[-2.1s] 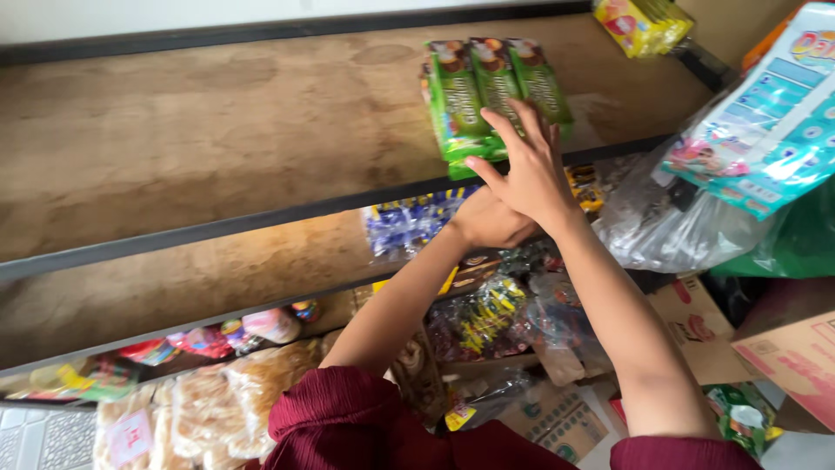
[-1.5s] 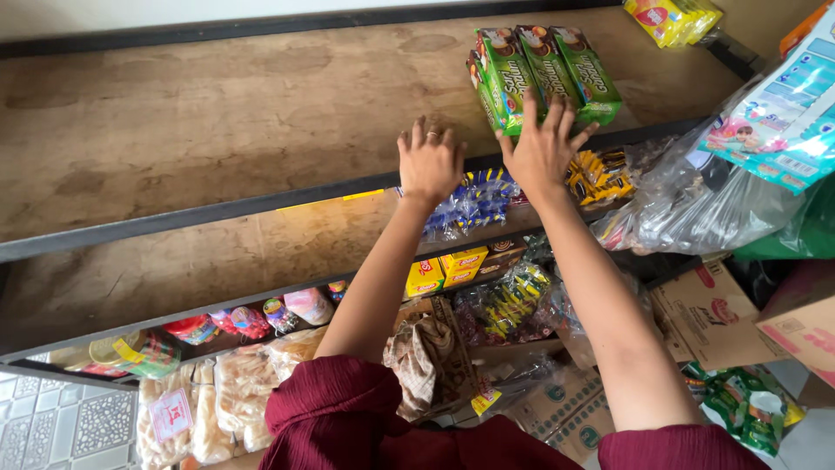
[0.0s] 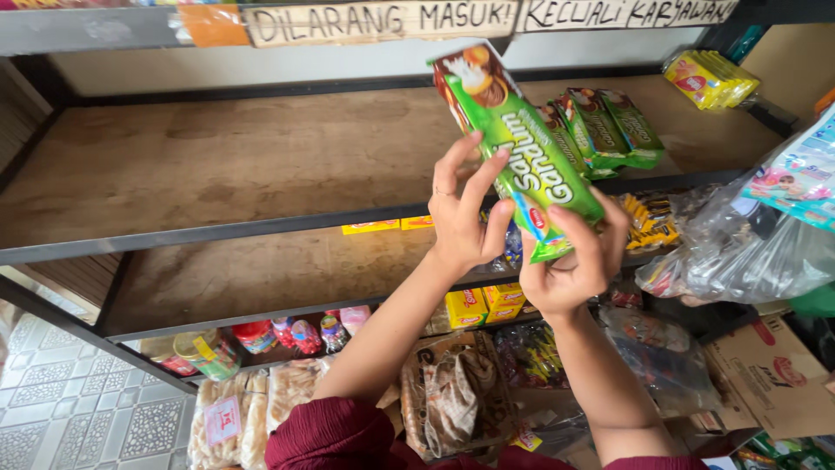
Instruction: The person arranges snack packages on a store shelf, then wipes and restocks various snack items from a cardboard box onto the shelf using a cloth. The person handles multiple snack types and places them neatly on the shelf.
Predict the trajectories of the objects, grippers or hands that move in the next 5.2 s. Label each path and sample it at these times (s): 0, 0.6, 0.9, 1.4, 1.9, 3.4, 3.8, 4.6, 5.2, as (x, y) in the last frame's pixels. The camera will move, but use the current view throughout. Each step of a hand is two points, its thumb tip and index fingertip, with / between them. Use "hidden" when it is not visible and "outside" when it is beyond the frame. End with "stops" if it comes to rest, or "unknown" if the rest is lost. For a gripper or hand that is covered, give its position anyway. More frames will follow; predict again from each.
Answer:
green Sari Gandum biscuit pack: (514, 149) (403, 16) outside outside outside outside stops
left hand: (510, 195)/(501, 153) (387, 59)/(379, 11) (369, 21)/outside outside outside (337, 41)/(328, 9) (448, 128)/(453, 105) (561, 143)/(557, 142) (561, 143)/(559, 143)
right hand: (526, 221)/(559, 205) (410, 87)/(428, 55) (381, 26)/outside (347, 18)/outside (350, 20)/outside (358, 39)/outside (463, 121)/(466, 107) (548, 169)/(590, 151) (554, 159)/(580, 146)

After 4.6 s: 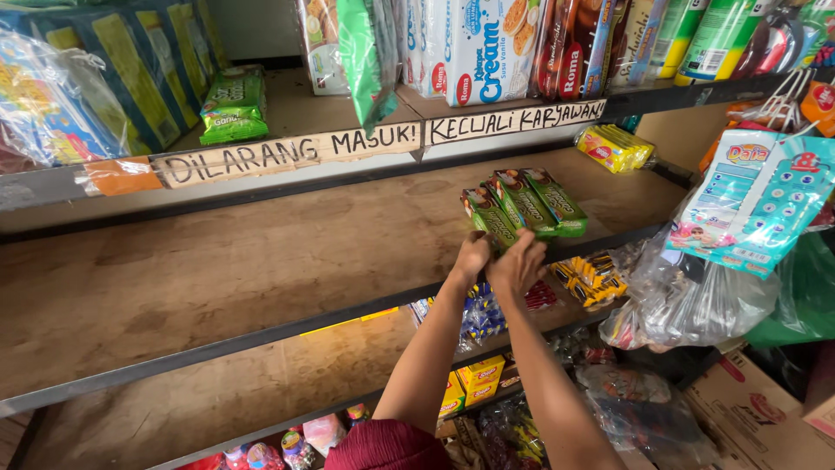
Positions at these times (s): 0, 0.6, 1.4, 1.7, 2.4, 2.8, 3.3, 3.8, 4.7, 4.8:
green Sari Gandum biscuit pack: (489, 218) (488, 217) (516, 240) (512, 250) (284, 252) (233, 214) (283, 117) (272, 101) (277, 108) (277, 108)
left hand: (496, 223)/(493, 221) (497, 223)/(495, 222) (517, 242)/(508, 227) (523, 268)/(512, 245) (357, 266)/(336, 226) (275, 206)/(269, 172) (258, 153)/(232, 103) (260, 130)/(240, 118) (282, 151)/(248, 119) (297, 174)/(266, 131)
right hand: (490, 247)/(524, 226) (494, 237)/(515, 222) (512, 259)/(528, 250) (510, 270)/(539, 278) (343, 262)/(386, 268) (289, 218)/(322, 207) (282, 106)/(305, 86) (254, 120)/(299, 94) (292, 145)/(284, 104) (306, 169)/(296, 127)

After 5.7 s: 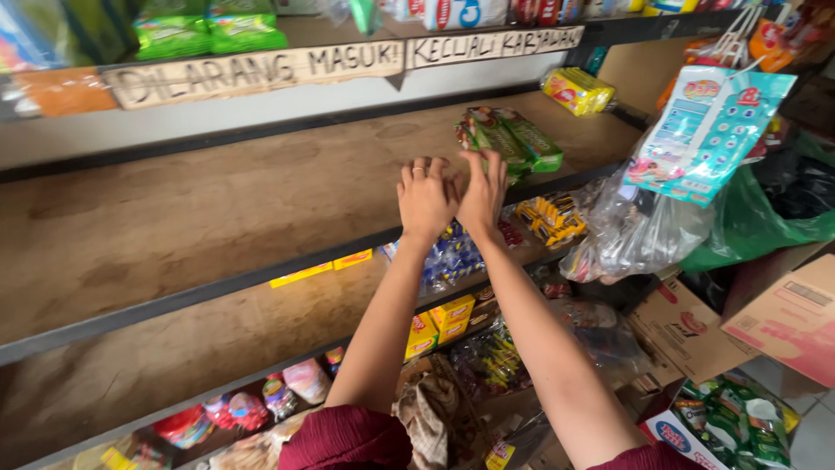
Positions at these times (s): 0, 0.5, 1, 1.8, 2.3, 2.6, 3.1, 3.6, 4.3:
green Sari Gandum biscuit pack: (497, 140) (497, 140) (496, 140) (488, 157) (444, 155) (380, 154) (304, 56) outside outside
left hand: (452, 180)/(444, 165) (493, 177)/(487, 155) (491, 156)/(488, 151) (486, 164)/(477, 165) (473, 168)/(432, 165) (445, 173)/(378, 164) (369, 108)/(295, 71) (200, 10)/outside (187, 37)/(173, 28)
right hand: (457, 178)/(462, 152) (490, 167)/(518, 136) (495, 181)/(508, 149) (489, 194)/(497, 172) (470, 190)/(489, 164) (437, 198)/(462, 169) (357, 131)/(392, 117) outside outside

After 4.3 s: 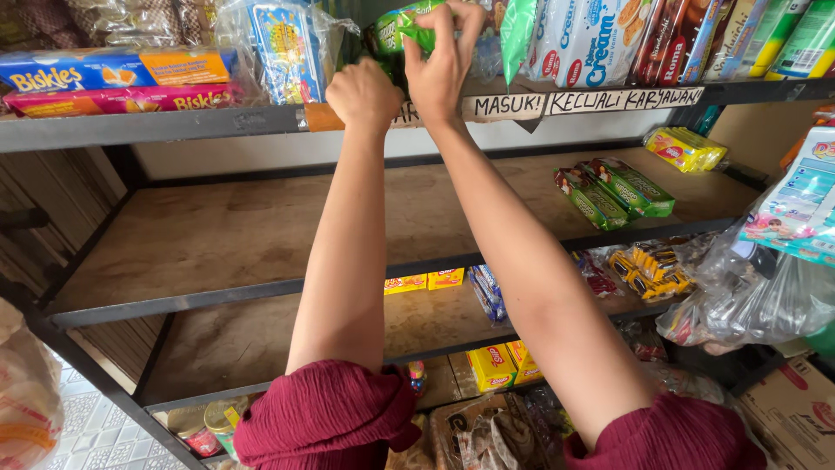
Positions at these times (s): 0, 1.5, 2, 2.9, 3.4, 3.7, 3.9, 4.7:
green Sari Gandum biscuit pack: (402, 31) (402, 44) (402, 37) (387, 46) (391, 41) (390, 57) stops
left hand: (380, 91)/(371, 86) (376, 59)/(376, 49) (377, 55)/(376, 45) (386, 95)/(342, 35) (404, 82)/(384, 38) (396, 92)/(364, 21) (414, 107)/(381, 52) (564, 219)/(566, 190)
right hand: (401, 27)/(422, 10) (405, 32)/(417, 29) (411, 27)/(417, 27) (432, 11)/(439, 11) (430, 67)/(428, 59) (428, 63)/(439, 38) (451, 88)/(451, 62) (602, 196)/(607, 177)

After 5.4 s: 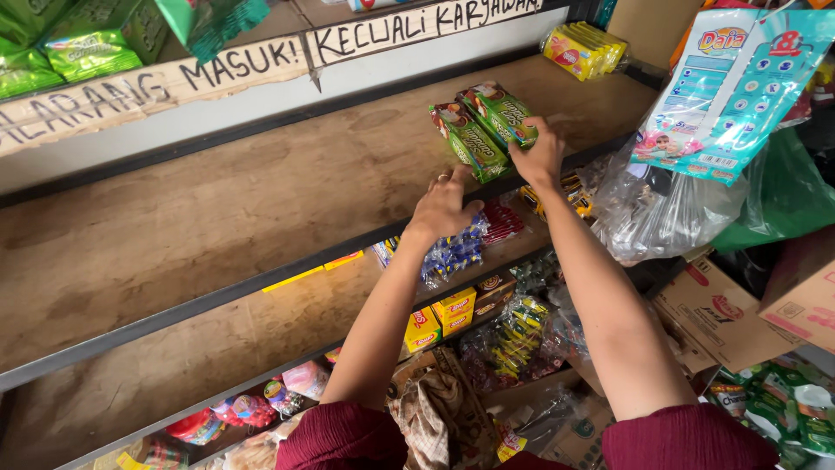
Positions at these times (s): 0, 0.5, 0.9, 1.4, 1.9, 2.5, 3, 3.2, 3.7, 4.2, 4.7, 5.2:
green Sari Gandum biscuit pack: (504, 115) (480, 127) (417, 157) (271, 201) (145, 129) outside outside outside outside outside stops
left hand: (479, 206)/(467, 168) (464, 159)/(445, 160) (394, 164)/(400, 158) (270, 216)/(267, 197) (179, 175)/(142, 112) (66, 33)/outside (115, 53)/outside (117, 58)/outside (140, 58)/outside (129, 99)/(3, 30) (265, 154)/(244, 123) (394, 166)/(390, 143)
right hand: (506, 137)/(523, 111) (484, 153)/(496, 128) (423, 185)/(430, 156) (302, 239)/(315, 196) (205, 213)/(242, 193) outside outside (131, 0)/outside (121, 11)/outside (158, 32)/outside (300, 155)/(256, 123) (424, 162)/(405, 146)

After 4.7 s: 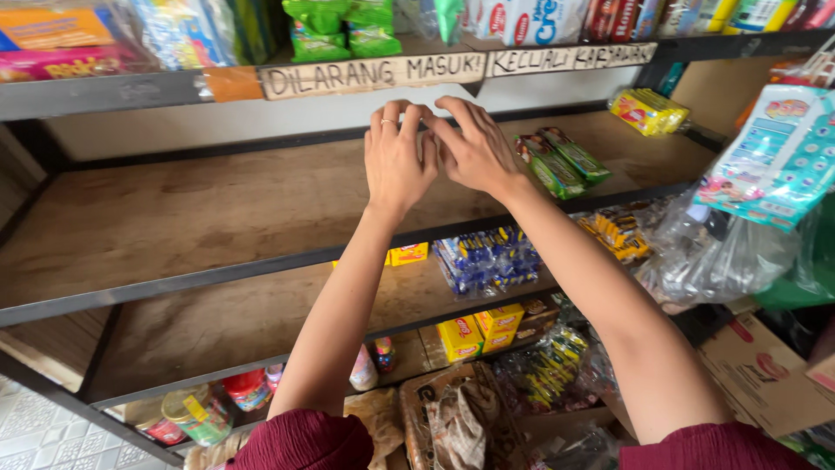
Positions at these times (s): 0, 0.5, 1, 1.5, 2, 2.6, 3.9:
green Sari Gandum biscuit pack: (549, 166) (549, 166) (549, 166) (549, 166) (545, 163) (544, 171) (387, 188)
green Sari Gandum biscuit pack: (575, 155) (575, 155) (575, 155) (575, 155) (577, 151) (575, 157) (469, 219)
left hand: (428, 137)/(424, 111) (505, 169)/(507, 150) (556, 193)/(544, 173) (566, 178)/(567, 179) (575, 173)/(575, 180) (569, 170)/(561, 188) (390, 190)/(405, 195)
right hand: (446, 145)/(427, 114) (530, 170)/(520, 154) (586, 170)/(595, 155) (597, 166)/(617, 155) (579, 161)/(606, 152) (580, 161)/(575, 161) (532, 282)/(520, 244)

